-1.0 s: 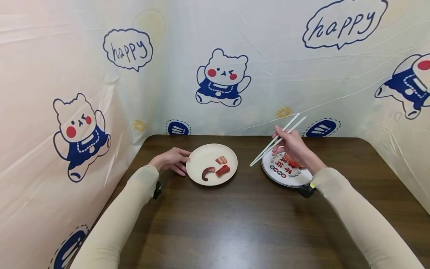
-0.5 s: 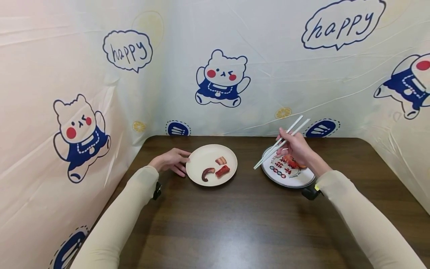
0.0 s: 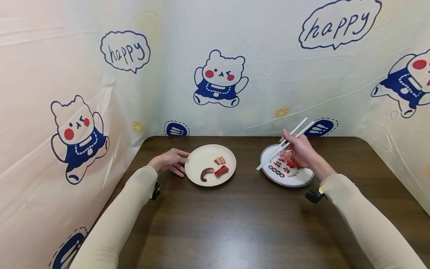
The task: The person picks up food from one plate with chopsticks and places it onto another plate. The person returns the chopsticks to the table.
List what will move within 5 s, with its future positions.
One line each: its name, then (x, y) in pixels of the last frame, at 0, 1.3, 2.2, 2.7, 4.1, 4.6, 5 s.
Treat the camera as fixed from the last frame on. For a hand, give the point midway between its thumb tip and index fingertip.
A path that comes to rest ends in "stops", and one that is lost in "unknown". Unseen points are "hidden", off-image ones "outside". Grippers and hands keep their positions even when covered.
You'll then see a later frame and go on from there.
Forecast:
pair of pale chopsticks: (284, 144) (312, 144) (322, 145) (326, 146) (321, 146) (316, 147) (315, 145)
right hand: (277, 136) (302, 137) (315, 138) (318, 139) (311, 140) (305, 141) (302, 140)

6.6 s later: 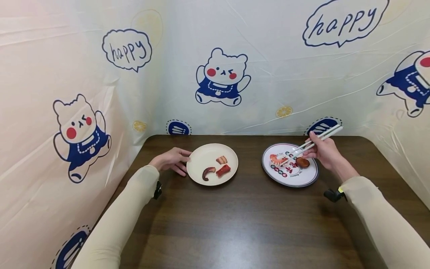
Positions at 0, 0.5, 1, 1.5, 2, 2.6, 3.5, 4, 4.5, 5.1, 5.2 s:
pair of pale chopsticks: (312, 144) (311, 140) (305, 137) (300, 135) (292, 135) (283, 135) (269, 137) (261, 137) (253, 138) (242, 141) (241, 142)
pink shrimp: (278, 159) (277, 156) (274, 154) (270, 154) (265, 155) (255, 155) (243, 156) (236, 156) (228, 157) (217, 159) (214, 159)
right hand: (303, 137) (302, 134) (299, 131) (293, 129) (286, 128) (276, 128) (262, 129) (254, 130) (247, 130) (236, 134) (234, 134)

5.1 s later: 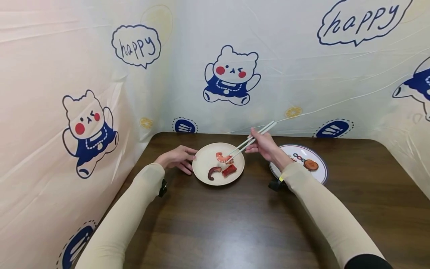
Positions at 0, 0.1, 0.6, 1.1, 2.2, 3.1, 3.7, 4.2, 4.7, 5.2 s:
pair of pale chopsticks: (250, 141) (248, 142) (240, 146) (236, 146) (235, 146) (234, 146) (235, 144) (238, 142) (245, 142) (249, 145)
pink shrimp: (223, 158) (221, 158) (213, 161) (208, 162) stops
right hand: (244, 134) (242, 134) (234, 137) (229, 139) (227, 139) (227, 139) (229, 136) (231, 135) (238, 135) (242, 136)

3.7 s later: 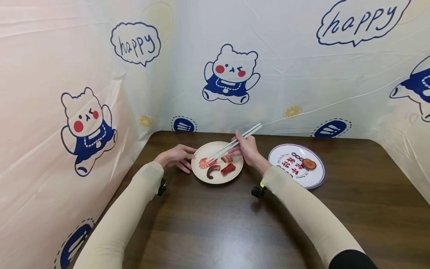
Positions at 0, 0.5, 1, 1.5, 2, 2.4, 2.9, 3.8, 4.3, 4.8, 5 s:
pair of pale chopsticks: (234, 143) (237, 141) (244, 141) (248, 144) (251, 146) (256, 147) (266, 146) (282, 147) (293, 147) (304, 148) (308, 148)
right hand: (228, 135) (230, 134) (237, 134) (241, 135) (245, 137) (249, 138) (258, 140) (277, 138) (287, 139) (297, 140) (300, 141)

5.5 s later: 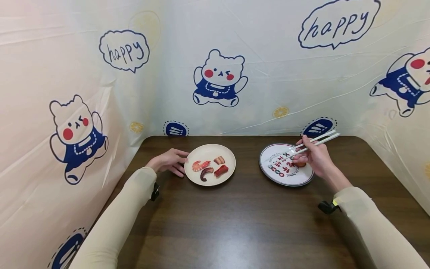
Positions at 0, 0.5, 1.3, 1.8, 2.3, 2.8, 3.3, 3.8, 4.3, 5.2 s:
pair of pale chopsticks: (306, 146) (315, 147) (323, 152) (329, 152) (336, 155) (340, 155) (340, 156) (339, 155) (337, 154) (331, 152)
right hand: (294, 141) (302, 142) (310, 146) (318, 145) (326, 147) (331, 148) (331, 148) (329, 148) (329, 146) (325, 145)

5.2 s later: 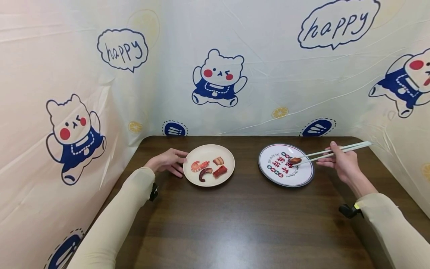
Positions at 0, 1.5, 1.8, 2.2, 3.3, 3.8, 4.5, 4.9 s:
pair of pale chopsticks: (331, 152) (316, 141) (314, 140) (308, 137) (292, 137) (284, 138) (272, 139) (265, 141)
brown oval food piece: (294, 161) (285, 153) (286, 153) (281, 154) (268, 156) (261, 156) (248, 155) (242, 156)
right hand: (324, 145) (308, 135) (307, 134) (300, 132) (283, 132) (276, 132) (265, 132) (258, 134)

